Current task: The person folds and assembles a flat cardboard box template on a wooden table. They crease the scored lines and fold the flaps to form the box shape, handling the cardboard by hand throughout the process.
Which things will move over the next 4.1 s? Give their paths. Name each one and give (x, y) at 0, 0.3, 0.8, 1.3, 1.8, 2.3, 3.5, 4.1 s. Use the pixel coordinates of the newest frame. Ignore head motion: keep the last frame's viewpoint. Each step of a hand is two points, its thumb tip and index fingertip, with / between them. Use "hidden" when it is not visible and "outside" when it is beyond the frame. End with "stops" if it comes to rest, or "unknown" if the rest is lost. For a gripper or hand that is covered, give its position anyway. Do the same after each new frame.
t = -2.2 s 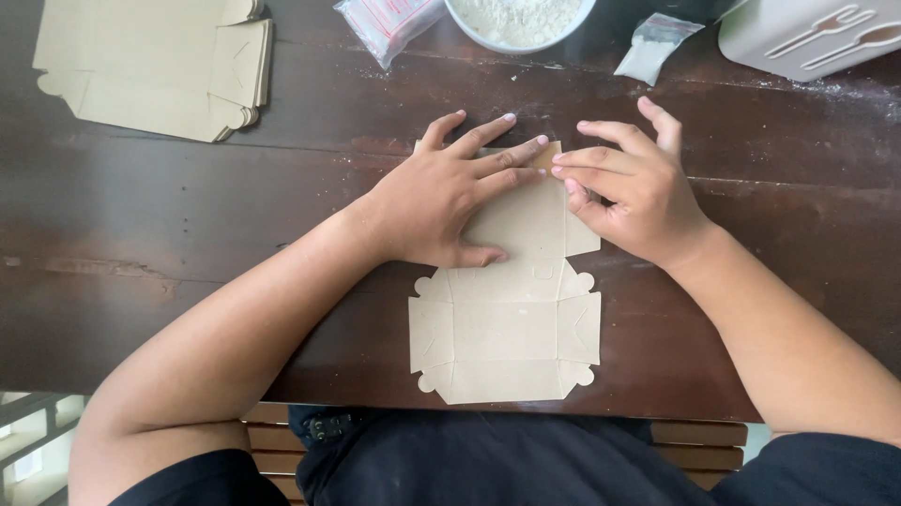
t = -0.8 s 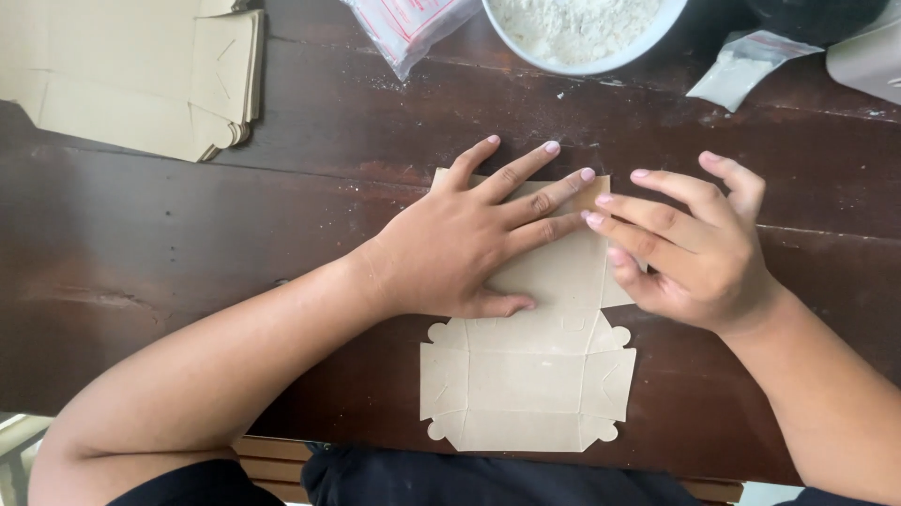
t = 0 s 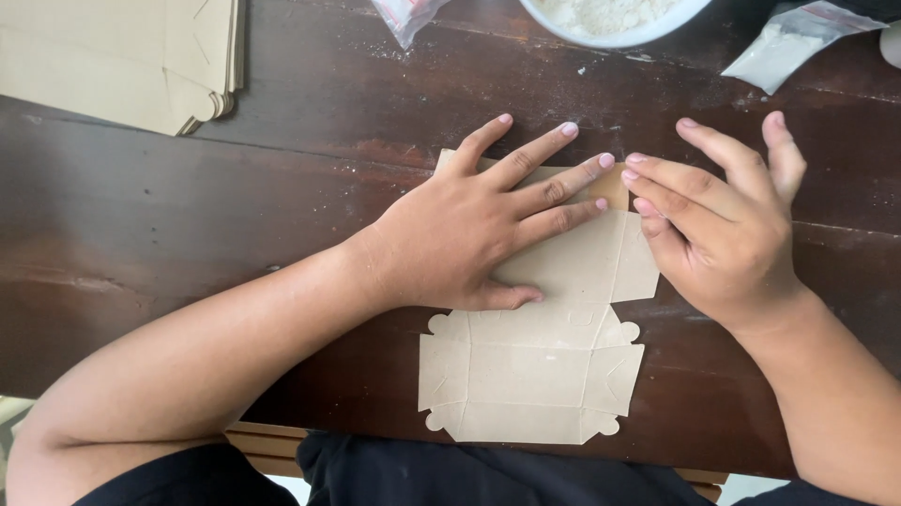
flat brown cardboard box template: (535, 299) (534, 299) (531, 310) (530, 319) (535, 323) (532, 324) (532, 337) (537, 336)
left hand: (544, 302)/(607, 201) (545, 303)/(607, 200) (543, 303)/(602, 206) (544, 305)/(602, 211) (542, 306)/(605, 207) (542, 305)/(605, 210) (540, 290)/(592, 228) (543, 277)/(594, 213)
right hand: (653, 188)/(626, 183) (642, 203)/(625, 204) (642, 196)/(628, 207) (644, 195)/(624, 191) (648, 208)/(625, 201) (646, 211)/(624, 207) (637, 215)/(621, 213) (642, 220)/(628, 227)

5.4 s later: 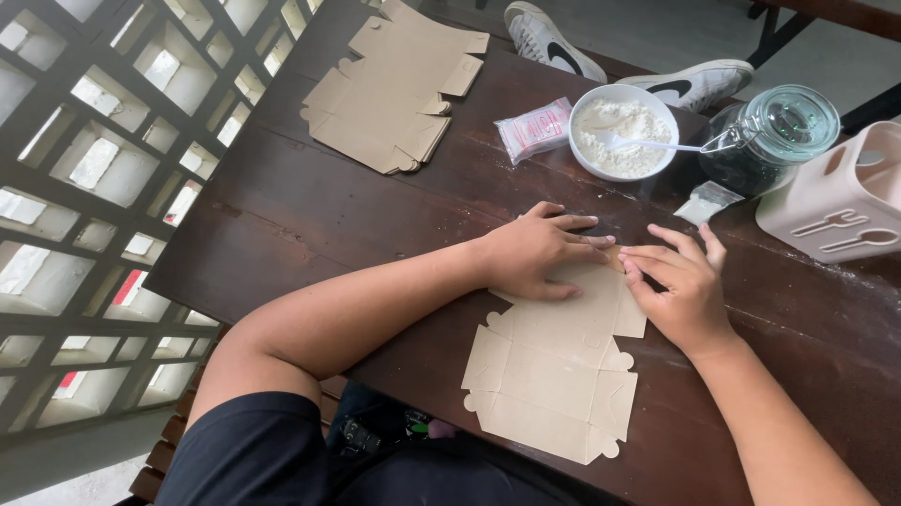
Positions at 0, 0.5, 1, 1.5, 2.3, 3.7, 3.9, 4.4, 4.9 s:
flat brown cardboard box template: (560, 343) (560, 340) (558, 339) (559, 331) stops
right hand: (629, 259)/(625, 266) (628, 271)/(626, 278) (625, 271)/(623, 278) (627, 267)/(625, 275) (629, 266)/(626, 275) (667, 263)/(680, 292) (636, 258)/(666, 216) (622, 273)/(624, 250) (622, 279)/(610, 264)

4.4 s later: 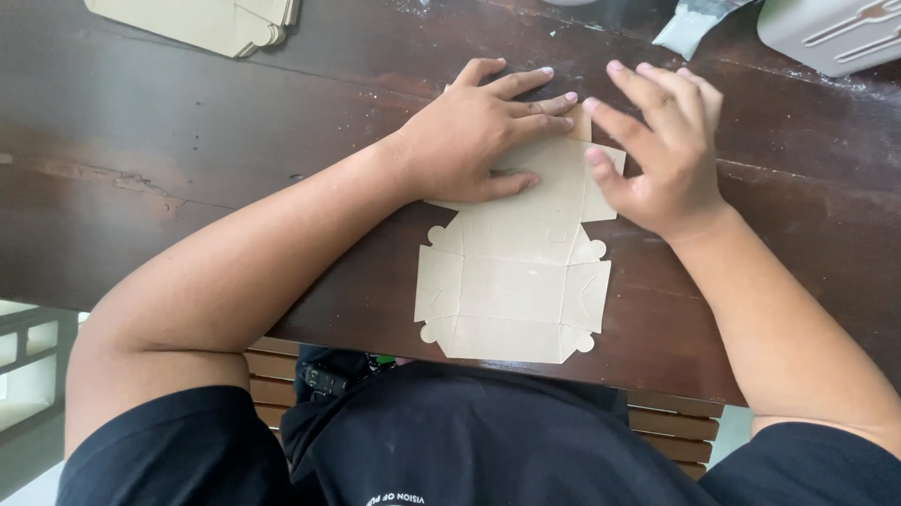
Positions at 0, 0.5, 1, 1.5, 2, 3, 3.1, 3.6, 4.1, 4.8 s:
left hand: (531, 183)/(567, 127) (534, 182)/(571, 125) (534, 182)/(567, 126) (493, 153)/(475, 84) (495, 165)/(461, 104) (451, 103)/(462, 97) (450, 103)/(466, 95) (467, 106)/(470, 89) (463, 99)/(483, 86) (489, 119)/(502, 122)
right hand: (590, 148)/(590, 111) (590, 156)/(573, 134) (604, 122)/(599, 135) (599, 127)/(598, 121) (591, 135)/(590, 122) (590, 139)/(590, 111) (590, 140)/(591, 112) (591, 139)/(590, 112) (591, 138)/(590, 111) (588, 137)/(587, 145)

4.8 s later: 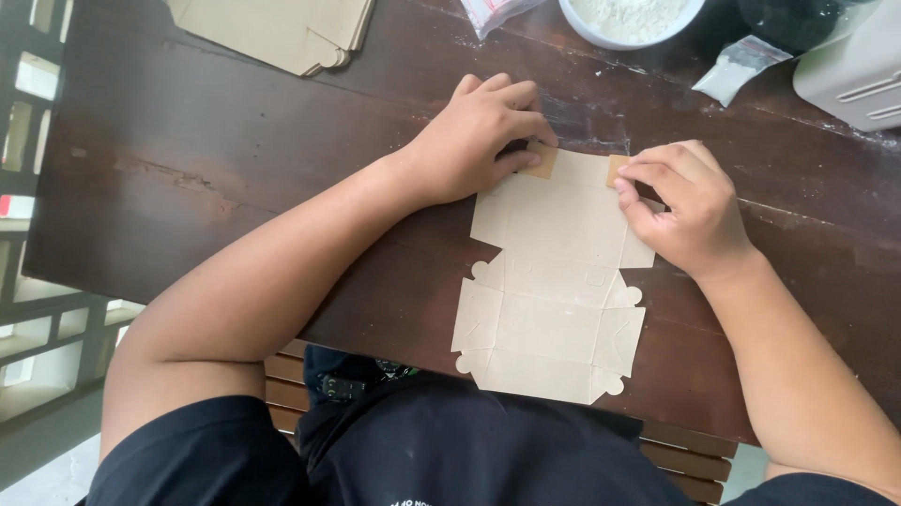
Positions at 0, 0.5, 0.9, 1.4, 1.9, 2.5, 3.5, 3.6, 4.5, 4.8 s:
flat brown cardboard box template: (556, 267) (557, 265) (555, 261) (551, 260) (480, 243) (455, 145) (466, 138) stops
left hand: (533, 150)/(546, 154) (573, 266)/(562, 164) (586, 285)/(590, 176) (578, 278)/(590, 173) (514, 230)/(545, 175) (528, 268)/(572, 175) (547, 261)/(580, 179) stops
right hand: (627, 173)/(626, 181) (638, 162)/(639, 183) (643, 176)/(645, 197) (635, 162)/(638, 174) (604, 223)/(610, 229) (568, 285)/(566, 275) (605, 203)/(590, 188) (606, 202)/(590, 187) (606, 204)/(594, 189) (610, 201)/(596, 193)

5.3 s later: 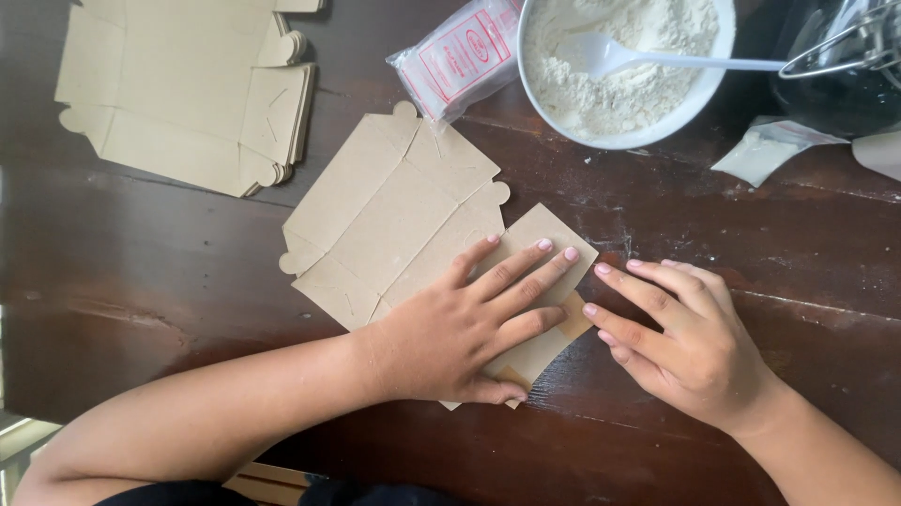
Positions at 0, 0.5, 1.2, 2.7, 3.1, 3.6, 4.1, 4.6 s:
right hand: (603, 329)/(588, 311) (607, 328)/(588, 314) (597, 341)/(584, 312) (598, 341)/(578, 303) (604, 343)/(586, 315) (610, 349)/(594, 321) (599, 346)/(583, 315) (600, 334)/(575, 300)

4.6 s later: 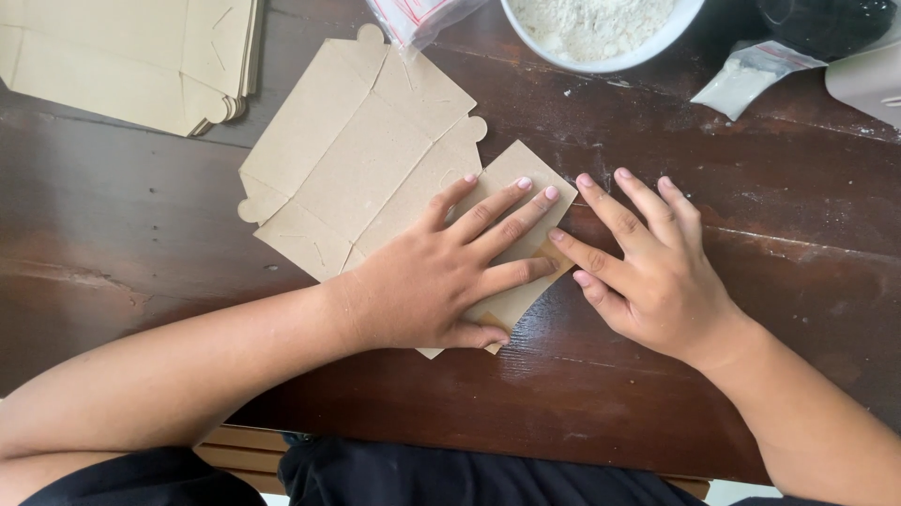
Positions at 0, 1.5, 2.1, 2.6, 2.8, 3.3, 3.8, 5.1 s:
right hand: (579, 271)/(554, 239) (593, 297)/(563, 253) (600, 296)/(566, 256) (588, 295)/(556, 246) (596, 302)/(567, 256) (599, 299)/(567, 256) (605, 301)/(568, 259) (585, 302)/(559, 246)

